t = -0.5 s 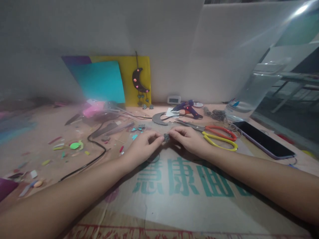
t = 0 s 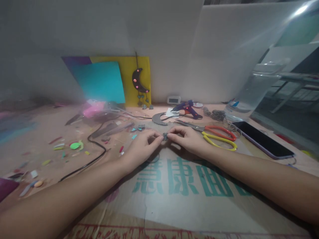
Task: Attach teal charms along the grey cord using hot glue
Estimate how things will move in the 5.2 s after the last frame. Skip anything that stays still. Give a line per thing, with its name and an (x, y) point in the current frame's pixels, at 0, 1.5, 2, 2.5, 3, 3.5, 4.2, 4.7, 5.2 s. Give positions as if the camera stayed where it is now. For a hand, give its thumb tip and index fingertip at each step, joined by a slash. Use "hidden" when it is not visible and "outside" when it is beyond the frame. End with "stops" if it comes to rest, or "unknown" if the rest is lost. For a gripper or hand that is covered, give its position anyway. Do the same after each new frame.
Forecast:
small teal charm: (165, 137) (165, 136) (165, 136) (160, 130) (166, 133) (163, 136) (155, 125) (157, 126) (153, 123)
left hand: (162, 137)/(162, 143) (164, 135)/(161, 143) (164, 136)/(164, 139) (159, 130)/(158, 135) (163, 135)/(162, 137) (164, 137)/(163, 139) (156, 126)/(155, 130) (156, 127)/(155, 133) (154, 125)/(152, 132)
right hand: (167, 135)/(167, 138) (169, 139)/(162, 134) (168, 134)/(164, 136) (166, 136)/(163, 134) (164, 138)/(166, 140) (163, 139)/(165, 141) (176, 123)/(179, 135) (168, 139)/(169, 141) (168, 139)/(168, 142)

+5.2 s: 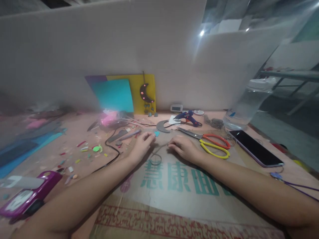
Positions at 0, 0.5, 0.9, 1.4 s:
small teal charm: (157, 133) (158, 135) (160, 135) (153, 122)
left hand: (157, 135)/(155, 140) (157, 135)/(156, 140) (157, 136)/(158, 139) (151, 123)/(150, 129)

